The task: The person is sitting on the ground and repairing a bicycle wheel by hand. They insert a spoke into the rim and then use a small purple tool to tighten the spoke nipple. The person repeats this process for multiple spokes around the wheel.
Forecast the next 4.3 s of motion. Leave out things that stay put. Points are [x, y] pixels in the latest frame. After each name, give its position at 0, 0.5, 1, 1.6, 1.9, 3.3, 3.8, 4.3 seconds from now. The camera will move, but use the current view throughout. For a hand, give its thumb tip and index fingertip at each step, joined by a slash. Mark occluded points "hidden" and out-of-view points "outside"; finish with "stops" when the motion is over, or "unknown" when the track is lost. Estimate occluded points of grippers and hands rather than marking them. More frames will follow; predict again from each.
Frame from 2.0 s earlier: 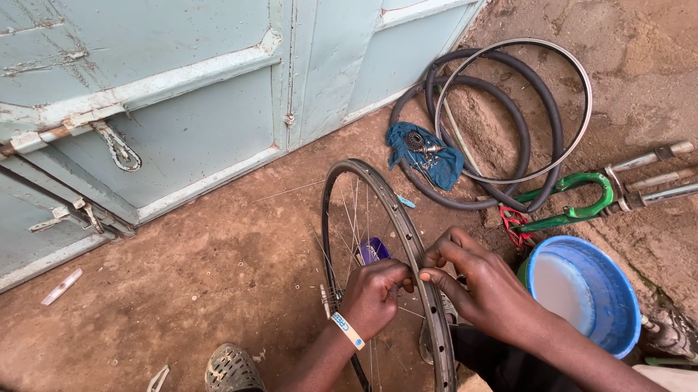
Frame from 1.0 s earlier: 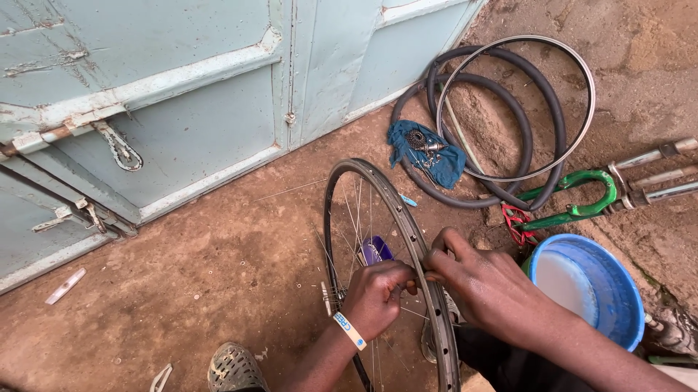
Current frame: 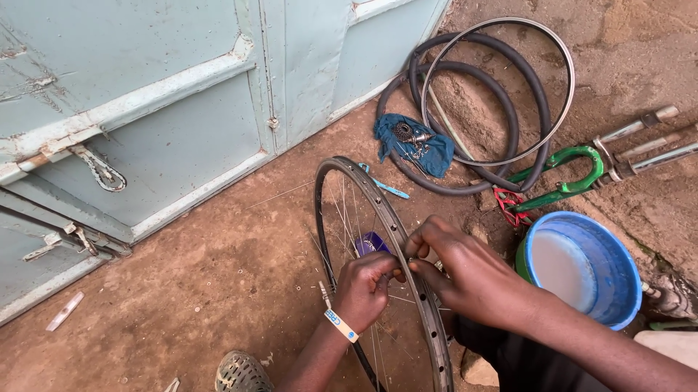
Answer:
right hand: [413, 267]/[415, 257] [418, 267]/[415, 258] [413, 269]/[420, 260] [429, 275]/[415, 259] [415, 267]/[417, 257] [411, 259]/[416, 255] [414, 256]/[416, 252] [415, 254]/[417, 255]

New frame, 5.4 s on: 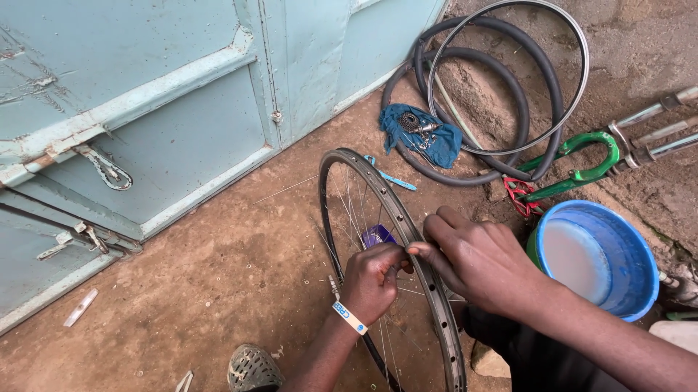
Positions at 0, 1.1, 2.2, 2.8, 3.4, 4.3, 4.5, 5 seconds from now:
right hand: [414, 250]/[438, 243] [420, 254]/[429, 249] [426, 252]/[423, 244] [418, 250]/[434, 244] [417, 245]/[440, 241] [438, 256]/[428, 248] [418, 251]/[431, 242] [445, 265]/[431, 251]

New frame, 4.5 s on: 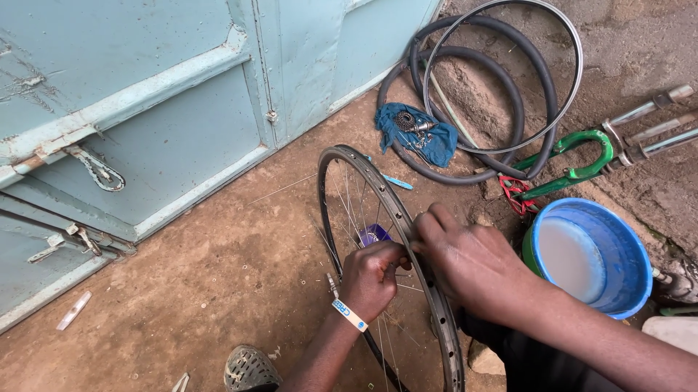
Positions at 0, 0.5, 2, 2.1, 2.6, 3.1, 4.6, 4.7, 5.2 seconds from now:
spoked bicycle wheel without tyre: [390, 274] [390, 274] [388, 251] [391, 247] [399, 250] [396, 260] [378, 279] [377, 280] [372, 282]
left hand: [386, 264]/[404, 268] [387, 264]/[406, 269] [393, 264]/[397, 272] [394, 269]/[394, 277] [408, 283]/[411, 280] [395, 273]/[399, 270] [396, 270]/[410, 273] stops
right hand: [414, 250]/[427, 241] [441, 264]/[427, 249] [412, 233]/[414, 238] [411, 233]/[413, 238] [416, 195]/[404, 198] [424, 218]/[416, 211] [421, 264]/[428, 256] [429, 271]/[433, 257] [426, 265]/[429, 260]

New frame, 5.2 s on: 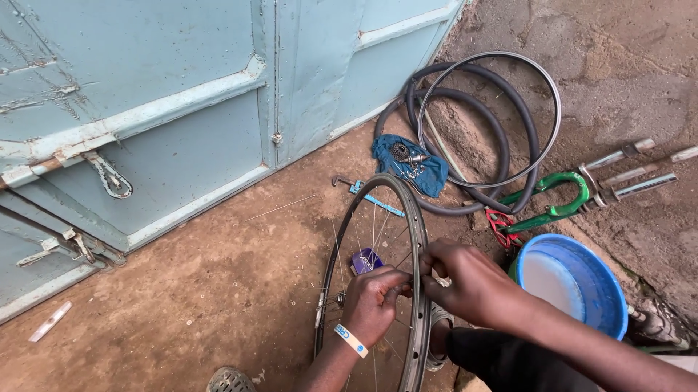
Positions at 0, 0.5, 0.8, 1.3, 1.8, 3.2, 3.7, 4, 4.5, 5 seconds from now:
spoked bicycle wheel without tyre: [372, 299] [371, 302] [371, 301] [372, 297] [377, 298] [383, 351] [373, 375] [371, 374] [375, 369] [376, 369]
left hand: [397, 287]/[413, 280] [395, 287]/[413, 279] [393, 285]/[411, 277] [389, 281]/[407, 280] [379, 281]/[397, 281] [372, 309]/[389, 316] [378, 327]/[393, 334] [379, 328]/[392, 340] [375, 336]/[393, 335] [378, 338]/[394, 339]
right hand: [424, 285]/[428, 280] [429, 282]/[432, 277] [423, 277]/[424, 273] [409, 278]/[423, 275] [404, 272]/[416, 268] [390, 323]/[388, 311] [400, 326]/[397, 322] [399, 330]/[402, 322] [417, 319]/[406, 323] [399, 337]/[403, 322]

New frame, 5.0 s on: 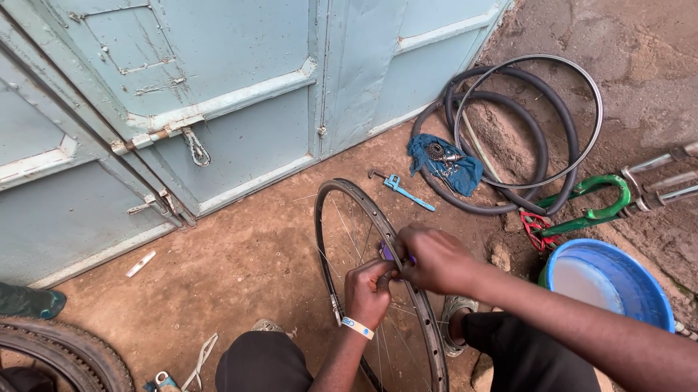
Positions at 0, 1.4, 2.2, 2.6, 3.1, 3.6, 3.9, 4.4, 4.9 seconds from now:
right hand: [402, 274]/[406, 262] [407, 261]/[413, 261] [424, 255]/[415, 258] [432, 258]/[419, 260] [434, 265]/[414, 266] [430, 260]/[417, 257] [433, 263]/[414, 256] [425, 263]/[418, 261] [424, 268]/[413, 263]

